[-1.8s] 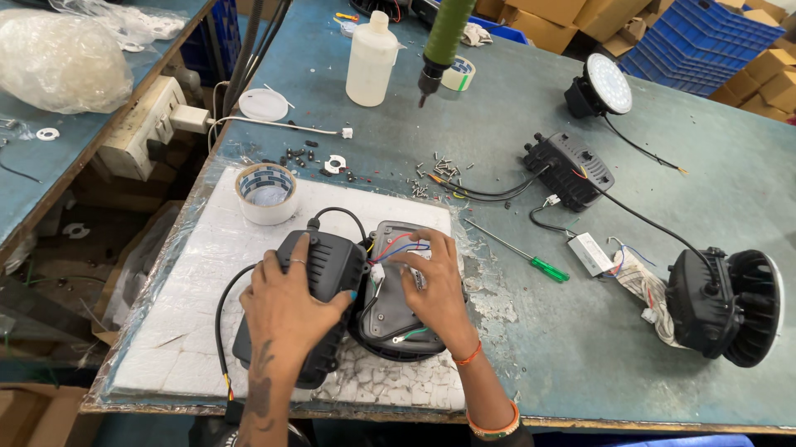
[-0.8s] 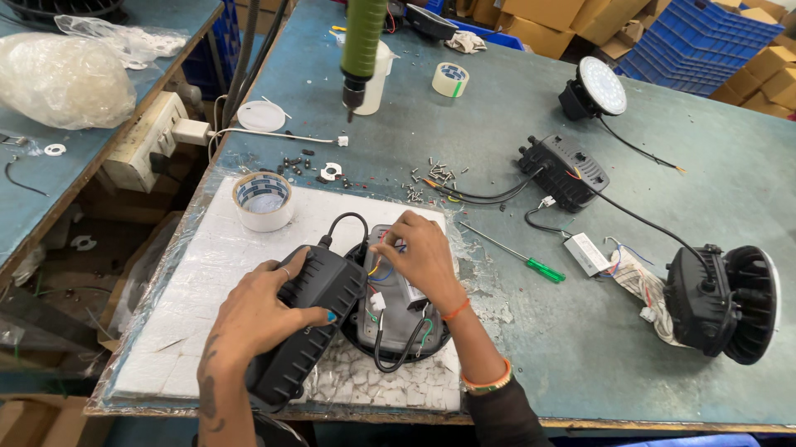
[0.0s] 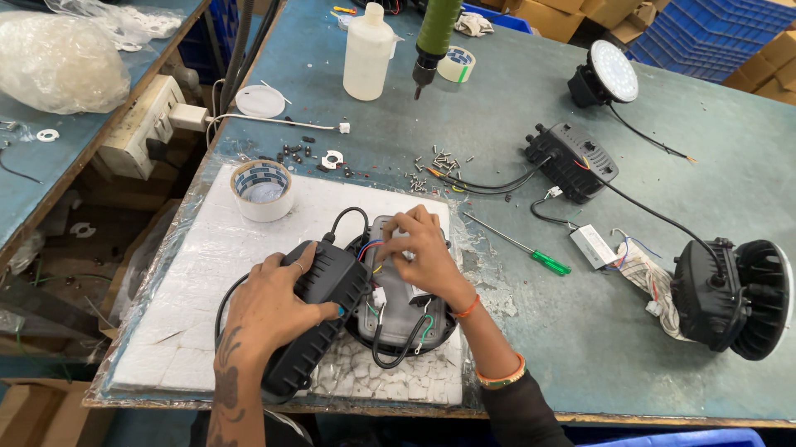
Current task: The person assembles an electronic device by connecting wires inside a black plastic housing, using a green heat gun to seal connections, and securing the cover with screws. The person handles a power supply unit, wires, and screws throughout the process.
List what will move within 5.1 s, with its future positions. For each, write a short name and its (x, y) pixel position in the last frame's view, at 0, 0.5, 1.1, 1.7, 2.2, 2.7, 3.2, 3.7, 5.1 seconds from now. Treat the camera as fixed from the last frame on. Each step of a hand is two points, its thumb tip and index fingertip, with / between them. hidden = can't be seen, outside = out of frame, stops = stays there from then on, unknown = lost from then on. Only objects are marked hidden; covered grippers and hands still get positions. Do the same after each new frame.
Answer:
black ribbed housing cover: (311, 317) (277, 309) stops
white LED driver with wires: (403, 252) (407, 256) (412, 260) hidden hidden (416, 263) (421, 275) stops
left hand: (334, 319)/(309, 247) (381, 277)/(376, 258) (370, 276)/(370, 267) (366, 270)/(369, 263) (369, 274)/(379, 268) (370, 271)/(382, 270) (371, 272)/(379, 266) stops
right hand: (398, 259)/(381, 261) (394, 266)/(386, 257) (397, 270)/(393, 263) (397, 273)/(389, 261) (392, 273)/(392, 262) (400, 270)/(399, 261) (429, 172)/(426, 169) (422, 179)/(418, 176) (437, 182)/(435, 178)

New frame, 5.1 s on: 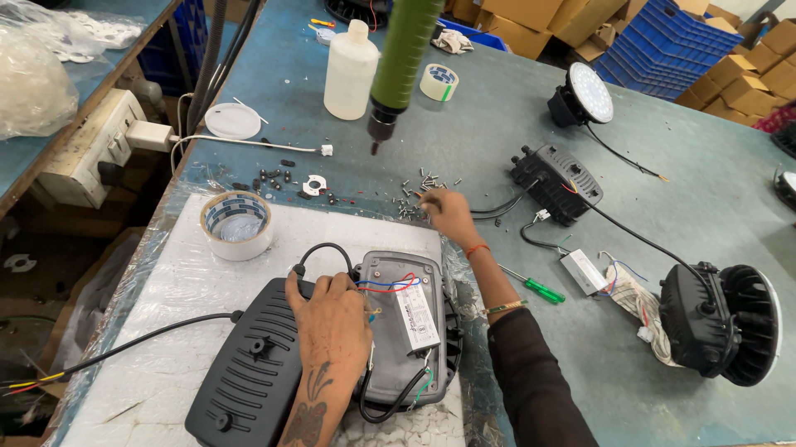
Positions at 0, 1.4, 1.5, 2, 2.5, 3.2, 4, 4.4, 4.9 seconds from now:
small metal screw: (422, 202) (398, 296) (387, 303) (381, 294) (379, 299) (376, 307) hidden hidden hidden
right hand: (426, 207)/(423, 202) (412, 305)/(403, 296) (401, 317)/(395, 302) (392, 301)/(383, 289) (385, 301)/(382, 276) (384, 308)/(386, 284) (385, 316)/(373, 291) (385, 316)/(373, 293) (388, 321)/(376, 296)

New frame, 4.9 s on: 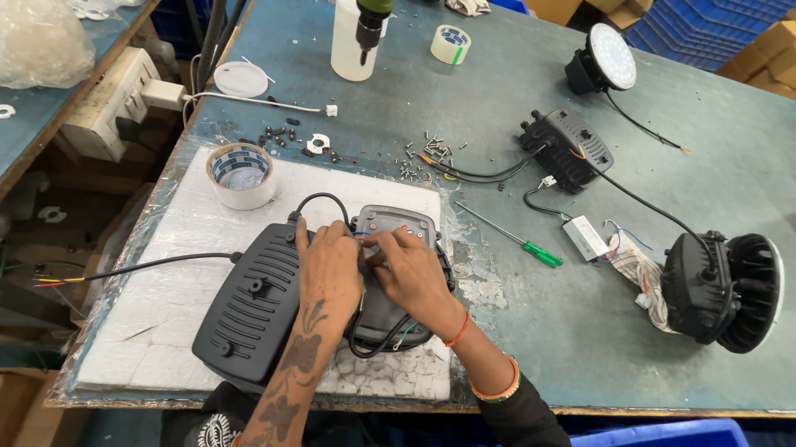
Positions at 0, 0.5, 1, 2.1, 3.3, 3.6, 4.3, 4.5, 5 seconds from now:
green electric screwdriver: (372, 19) (372, 19) (372, 19) outside (429, 165) (425, 167) (420, 171) (417, 171) (412, 163)
right hand: (379, 266)/(367, 241) (379, 267)/(378, 259) (380, 265)/(375, 253) outside (458, 177)/(404, 183) (455, 181)/(400, 185) (447, 187)/(390, 192) (441, 190)/(387, 193) (433, 193)/(381, 195)

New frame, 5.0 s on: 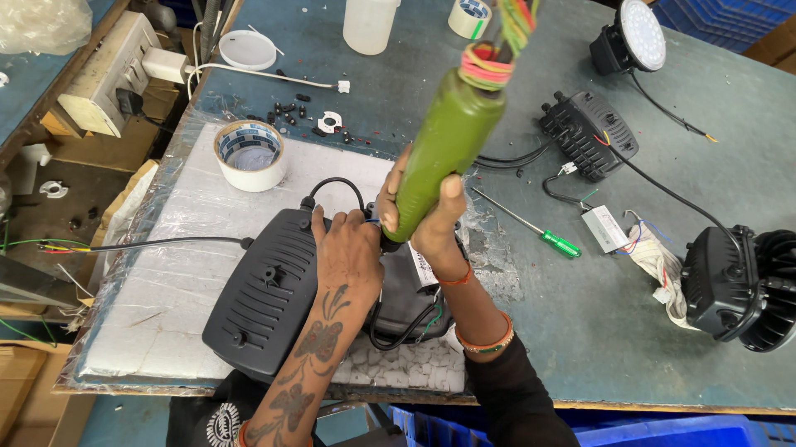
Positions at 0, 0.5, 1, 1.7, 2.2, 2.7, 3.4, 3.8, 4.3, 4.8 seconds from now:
black ribbed housing cover: (262, 292) (262, 292) (262, 292) (262, 292) (296, 292) (299, 272) (326, 264) (328, 269) (310, 288) (310, 288)
green electric screwdriver: (442, 151) (430, 160) (433, 156) (443, 176) (594, 54) (539, 20) stops
left hand: (366, 256)/(373, 245) (364, 256)/(372, 245) (367, 258)/(372, 249) (370, 258)/(375, 253) (344, 306)/(317, 254) (307, 310)/(248, 229) (339, 301)/(293, 239) (353, 309)/(286, 244) (430, 342)/(422, 312) (410, 325)/(437, 306)
right hand: (462, 183)/(403, 183) (440, 196)/(393, 190) (443, 182)/(396, 187) (446, 215)/(402, 200) (580, 97)/(544, 80) (528, 180)/(548, 143) (413, 255)/(409, 246) (438, 284)/(435, 267) (449, 321)/(444, 292) (446, 303)/(437, 287)

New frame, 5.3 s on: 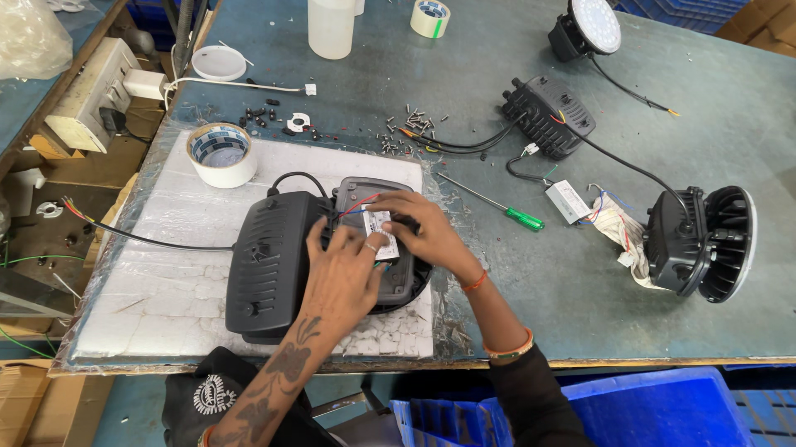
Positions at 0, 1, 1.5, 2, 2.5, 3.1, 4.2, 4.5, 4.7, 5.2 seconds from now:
green electric screwdriver: outside (443, 12) (474, 79) (478, 171) (471, 190) (475, 189) (471, 191) (470, 190) (470, 189) (465, 197)
left hand: (379, 272)/(382, 242) (390, 277)/(392, 225) (378, 273)/(391, 231) (386, 264)/(390, 222) (386, 266)/(393, 223) (383, 258)/(394, 224) (355, 264)/(397, 227) (370, 255)/(401, 232) stops
right hand: (386, 229)/(370, 206) outside (468, 57)/(446, 35) (474, 203)/(449, 157) (467, 220)/(445, 168) (470, 222)/(444, 168) (464, 221)/(442, 173) (462, 220)/(441, 173) (464, 220)/(442, 174) (457, 224)/(441, 176)

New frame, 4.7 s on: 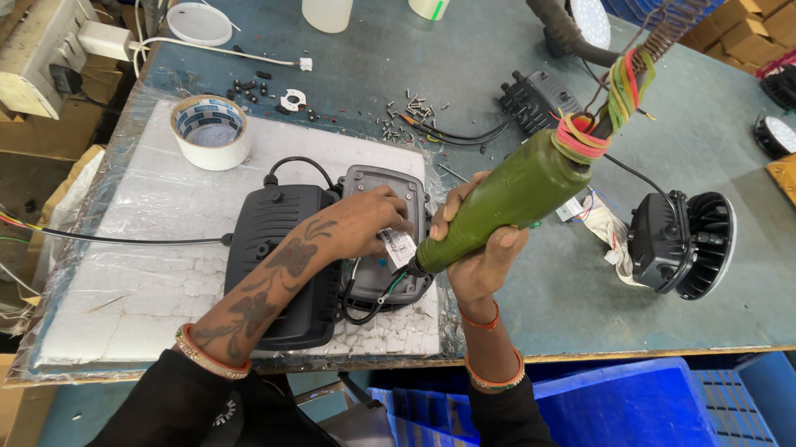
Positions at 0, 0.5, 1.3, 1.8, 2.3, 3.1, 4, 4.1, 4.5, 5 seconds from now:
green electric screwdriver: (506, 199) (499, 207) (508, 225) (510, 241) (486, 241) (546, 180) (563, 34) (541, 29) outside hidden
left hand: (377, 258)/(410, 234) (377, 253)/(411, 237) (374, 247)/(412, 241) (377, 253)/(414, 250) (379, 252)/(418, 248) (379, 247)/(419, 241) (327, 240)/(296, 197) stops
right hand: (516, 236)/(480, 181) (507, 239)/(478, 183) (503, 253)/(468, 206) (516, 266)/(463, 227) (494, 274)/(456, 222) (578, 229)/(523, 178) (518, 113)/(522, 66) (474, 136)/(491, 92) (374, 254)/(388, 216) (397, 242)/(387, 222)

